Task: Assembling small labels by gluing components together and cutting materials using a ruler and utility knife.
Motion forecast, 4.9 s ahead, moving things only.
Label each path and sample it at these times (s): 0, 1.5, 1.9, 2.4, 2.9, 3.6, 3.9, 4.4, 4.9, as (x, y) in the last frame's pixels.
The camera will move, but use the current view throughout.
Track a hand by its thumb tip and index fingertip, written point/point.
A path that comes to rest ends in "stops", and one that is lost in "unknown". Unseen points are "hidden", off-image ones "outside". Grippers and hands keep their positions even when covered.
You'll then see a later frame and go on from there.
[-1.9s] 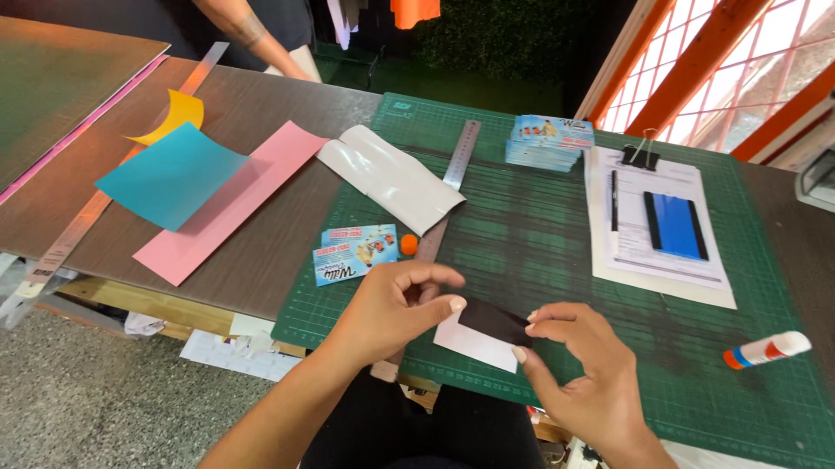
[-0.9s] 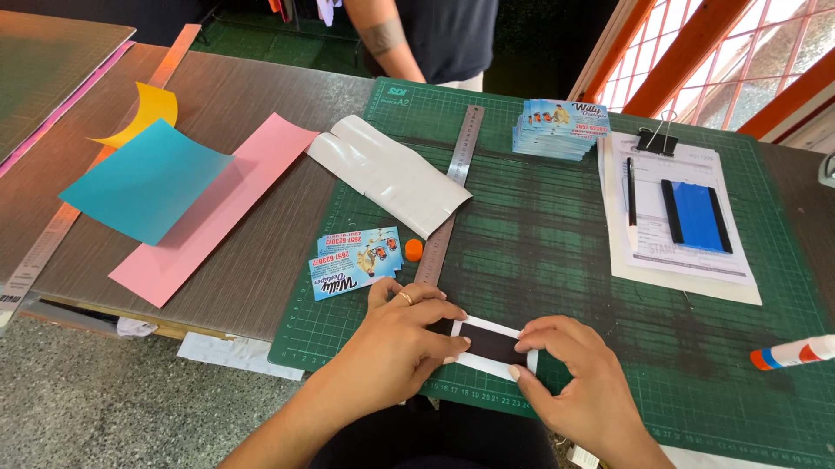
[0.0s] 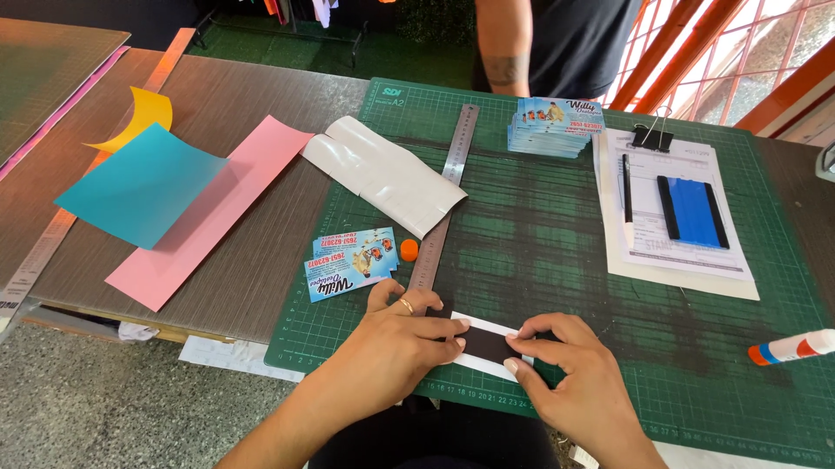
printed business card: (491, 347) (494, 421) (574, 317) (626, 149) (558, 109) stops
black magnet strip: (491, 345) (480, 435) hidden hidden hidden hidden hidden hidden hidden
glossy white sheet: (384, 175) (384, 175) (384, 175) (384, 175) (384, 175) (381, 174) (381, 174) (397, 177) (399, 193)
left hand: (451, 350)/(458, 351) (361, 281)/(362, 265) (382, 293)/(384, 280) (378, 295)/(381, 281) (329, 270)/(324, 279) (363, 282)/(347, 253) (342, 213)/(347, 204) (339, 133)/(346, 120) (352, 138)/(370, 137)
right hand: (513, 363)/(506, 345) (469, 456)/(478, 420) (576, 312)/(561, 288) (652, 157)/(682, 149) (583, 116)/(595, 91) (439, 211)/(458, 165) (440, 204)/(449, 172) (442, 211)/(447, 173) (372, 161)/(368, 143)

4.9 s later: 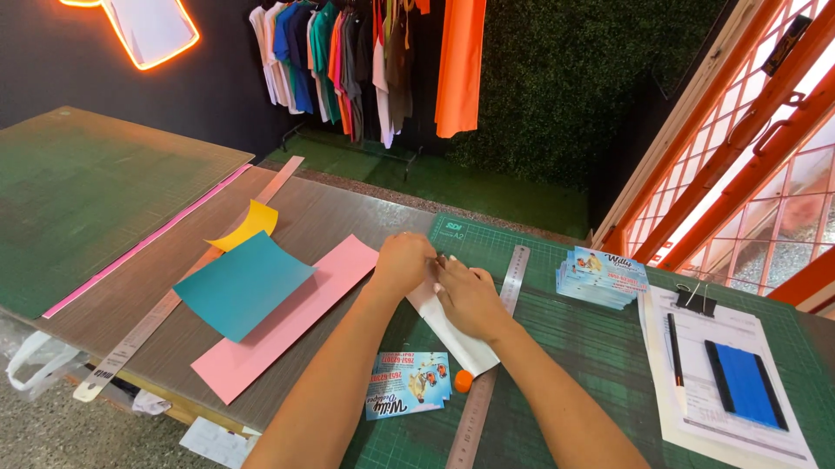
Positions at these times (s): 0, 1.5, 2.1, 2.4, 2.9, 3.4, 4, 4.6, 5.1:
printed business card: (404, 392) (404, 392) (398, 388) (396, 392) (570, 448) outside stops
black magnet strip: hidden (424, 214) (396, 190) (375, 253) (521, 347) (598, 373) (607, 397) (618, 394) (616, 392)
left hand: (417, 261)/(432, 262) (432, 207)/(428, 199) (399, 185)/(394, 178) (374, 254)/(379, 234) (519, 341)/(527, 333) (586, 374)/(610, 386) (577, 382)/(598, 374) (594, 398)/(599, 400) (586, 405)/(595, 398)
right hand: (436, 287)/(433, 270) (446, 232)/(444, 234) (402, 404)/(397, 364) (396, 399)/(388, 359) outside/(590, 453) outside (617, 387)/(624, 372) (623, 394)/(630, 374) (605, 429)/(616, 405)

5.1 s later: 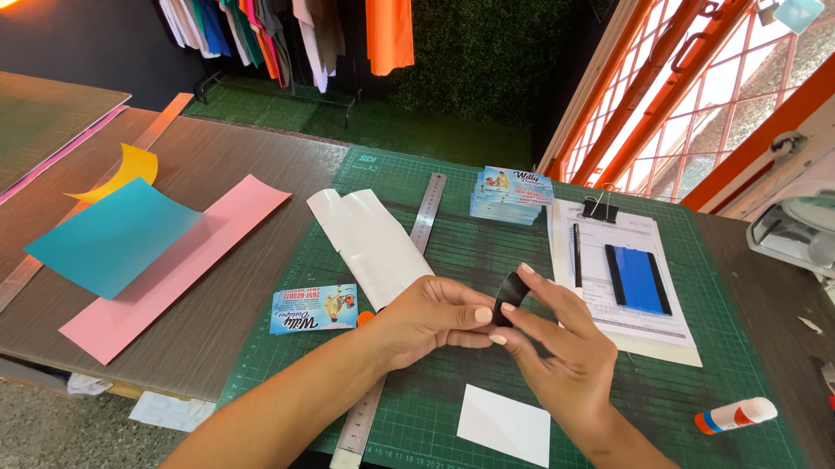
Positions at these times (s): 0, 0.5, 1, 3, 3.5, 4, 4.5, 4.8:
black magnet strip: (510, 296) (508, 310) (501, 323) (497, 298) (539, 397) (551, 417) (520, 420) (507, 418)
left hand: (483, 312)/(496, 306) (491, 306)/(482, 289) (495, 319)/(507, 302) (480, 285)/(483, 286) (530, 372)/(542, 377) (529, 394)/(545, 381) (474, 419)/(482, 392) (474, 431)/(478, 411)
right hand: (497, 331)/(505, 306) (527, 307)/(516, 308) (515, 313)/(509, 303) outside/(801, 467) outside/(578, 404) (568, 452)/(576, 439) (543, 444)/(544, 440) (529, 439)/(528, 435)

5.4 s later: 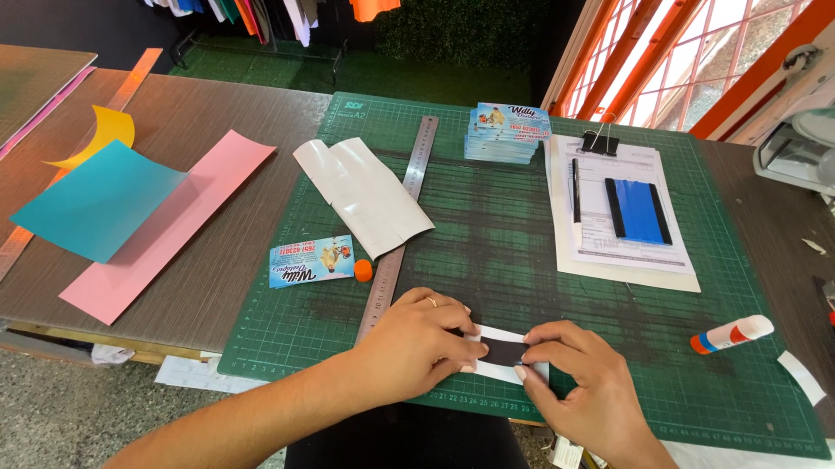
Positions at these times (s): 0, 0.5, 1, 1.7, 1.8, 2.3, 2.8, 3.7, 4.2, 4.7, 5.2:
printed business card: (505, 356) (505, 355) (506, 355) (509, 352) (509, 353) (501, 363) (538, 359) (505, 117) (515, 122) stops
printed business card: (312, 261) (312, 261) (312, 261) (312, 261) (312, 261) (312, 261) (312, 261) (312, 261) (312, 260) (453, 360) (487, 348)
left hand: (473, 363)/(482, 357) (472, 362)/(479, 357) (471, 370)/(484, 337) (470, 354)/(480, 364) (472, 355)/(475, 366) (475, 343)/(475, 326) (507, 374)/(504, 362) (273, 286)/(273, 258) (302, 261)/(309, 248) (402, 362)/(402, 356) (413, 422)/(400, 412)
right hand: (524, 368)/(524, 366) (523, 368)/(521, 367) (521, 369)/(518, 361) (448, 422)/(490, 335) (440, 438)/(490, 341) (452, 411)/(485, 354) (570, 374)/(599, 370) (525, 100)/(543, 64) (336, 257)/(329, 240) (441, 409)/(446, 409) unknown

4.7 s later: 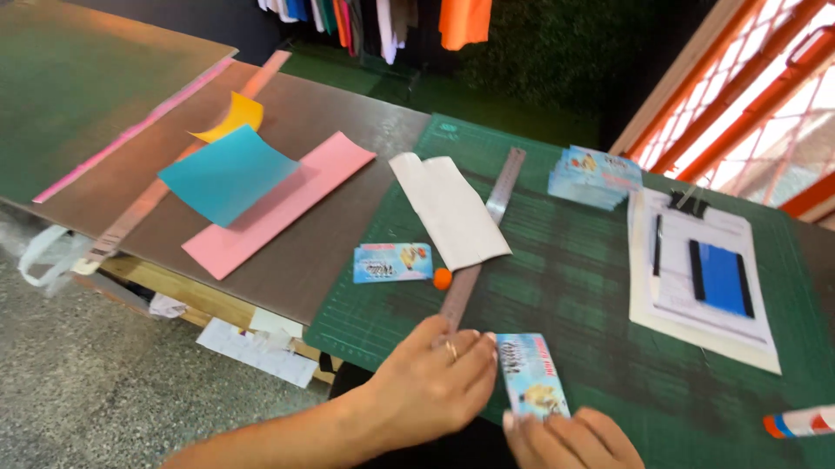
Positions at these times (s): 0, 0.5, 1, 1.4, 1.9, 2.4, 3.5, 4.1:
printed business card: (532, 378) (569, 374) stops
short steel ruler: (470, 263) (470, 263) (470, 263) (470, 263) (471, 274) (524, 314) stops
left hand: (490, 367)/(486, 363) (480, 427)/(469, 415) (475, 432)/(466, 419) (463, 406)/(461, 383) (487, 389)/(487, 376) (523, 381)/(523, 371) (528, 395)/(547, 353) (525, 396)/(545, 352)

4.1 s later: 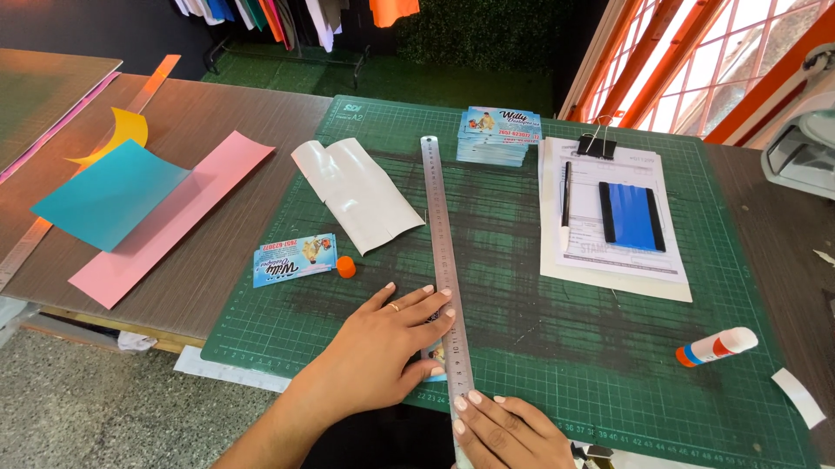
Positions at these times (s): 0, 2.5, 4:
left hand: (437, 368)/(453, 320) (474, 389)/(450, 316) (473, 390)/(464, 310)

